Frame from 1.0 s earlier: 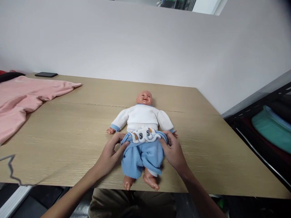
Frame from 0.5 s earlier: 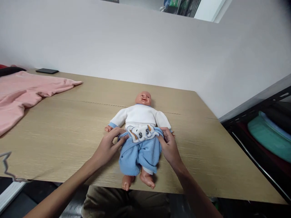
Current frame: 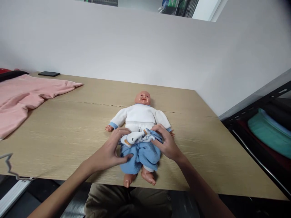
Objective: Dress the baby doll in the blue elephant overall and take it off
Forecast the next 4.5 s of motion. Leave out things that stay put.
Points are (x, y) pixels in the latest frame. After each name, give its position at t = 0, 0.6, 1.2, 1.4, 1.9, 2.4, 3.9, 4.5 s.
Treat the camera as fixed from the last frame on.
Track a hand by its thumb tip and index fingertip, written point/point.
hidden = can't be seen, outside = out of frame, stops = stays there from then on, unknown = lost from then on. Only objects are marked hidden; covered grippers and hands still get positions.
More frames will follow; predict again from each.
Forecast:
blue elephant overall: (141, 151) (140, 140) (140, 138) (141, 138) (140, 138) (138, 131) (140, 135) (140, 137)
left hand: (131, 153)/(132, 136) (130, 124)/(130, 122) (130, 124)/(128, 126) (127, 122)/(126, 125) (130, 121)/(132, 121) (130, 112)/(129, 114) unknown
right hand: (151, 138)/(151, 133) (155, 125)/(154, 121) (154, 128)/(156, 134) (157, 130)/(156, 132) (154, 123)/(153, 126) (150, 115)/(152, 117) (156, 126)/(153, 126) unknown

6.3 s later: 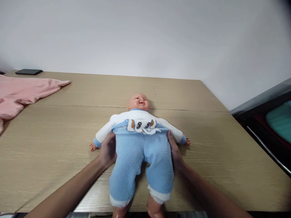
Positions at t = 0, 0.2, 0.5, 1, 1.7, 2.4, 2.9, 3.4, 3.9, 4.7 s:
baby doll in white shirt: (142, 133) (142, 133) (142, 134) (138, 135) (143, 127) (143, 123) (141, 122) stops
blue elephant overall: (143, 151) (144, 151) (142, 151) (138, 151) (144, 140) (143, 136) (141, 135) (139, 135) (135, 135) (139, 136)
right hand: (167, 129)/(156, 130) (166, 131)/(159, 128) (164, 131)/(163, 132) (156, 126)/(155, 128) (159, 115)/(161, 116) (162, 113)/(164, 113) (122, 103)/(121, 105) (117, 111)/(112, 111) (129, 105)/(119, 103) (126, 102)/(129, 108)

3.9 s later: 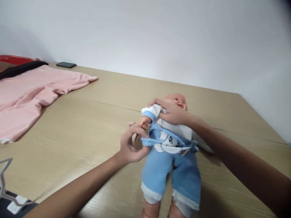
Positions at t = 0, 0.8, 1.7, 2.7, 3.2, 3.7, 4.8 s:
blue elephant overall: (173, 159) (166, 153) (173, 154) (169, 155) (171, 155) stops
left hand: (148, 139)/(146, 138) (149, 113)/(145, 112) (161, 113)/(159, 116) (199, 133)/(196, 131) (209, 140)/(206, 142) (203, 136)/(200, 132) (191, 122)/(190, 121)
right hand: (159, 114)/(149, 110) (155, 110)/(156, 117) (167, 112)/(170, 116) (220, 147)/(224, 138) (197, 142)/(197, 139) (209, 137)/(202, 138) unknown

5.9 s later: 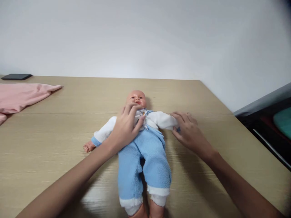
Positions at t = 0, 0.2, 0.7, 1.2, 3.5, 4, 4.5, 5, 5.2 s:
baby doll in white shirt: (140, 133) (140, 133) (140, 130) (141, 130) (124, 130) (124, 129) (124, 127) (121, 127) (122, 127)
blue elephant overall: (143, 150) (143, 150) (145, 145) (145, 145) (119, 153) (124, 153) (122, 153) (118, 153) (119, 153)
left hand: (144, 117)/(143, 111) (124, 131)/(124, 126) (122, 128)/(119, 133) (122, 129)/(120, 130) (93, 104)/(107, 98) unknown
right hand: (173, 128)/(168, 117) (162, 136)/(160, 132) (158, 124)/(159, 126) (162, 122)/(163, 127) (131, 137)/(136, 134) (134, 117)/(139, 118) (144, 135)/(145, 134) (137, 130)/(137, 124) (136, 133)/(139, 131)

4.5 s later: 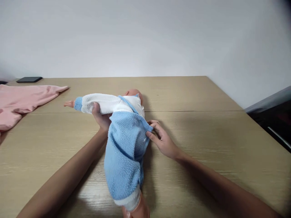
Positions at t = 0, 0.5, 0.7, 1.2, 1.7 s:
left hand: (96, 100)/(105, 92) (94, 100)/(100, 92) (95, 101)/(98, 93) (95, 100)/(103, 94) (96, 100)/(98, 92)
right hand: (147, 133)/(148, 132) (140, 128)/(140, 122) (139, 131)/(142, 129) (138, 126)/(141, 125) (141, 125)/(144, 124)

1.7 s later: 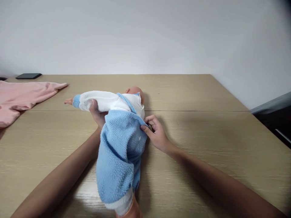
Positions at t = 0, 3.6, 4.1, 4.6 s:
baby doll in white shirt: (125, 124) (154, 131) (153, 134) (148, 136)
blue elephant overall: (121, 151) (157, 150) (156, 153) (149, 154)
left hand: (94, 98)/(96, 89) (145, 131)/(144, 126) (143, 134)/(144, 128) (121, 134)/(121, 128)

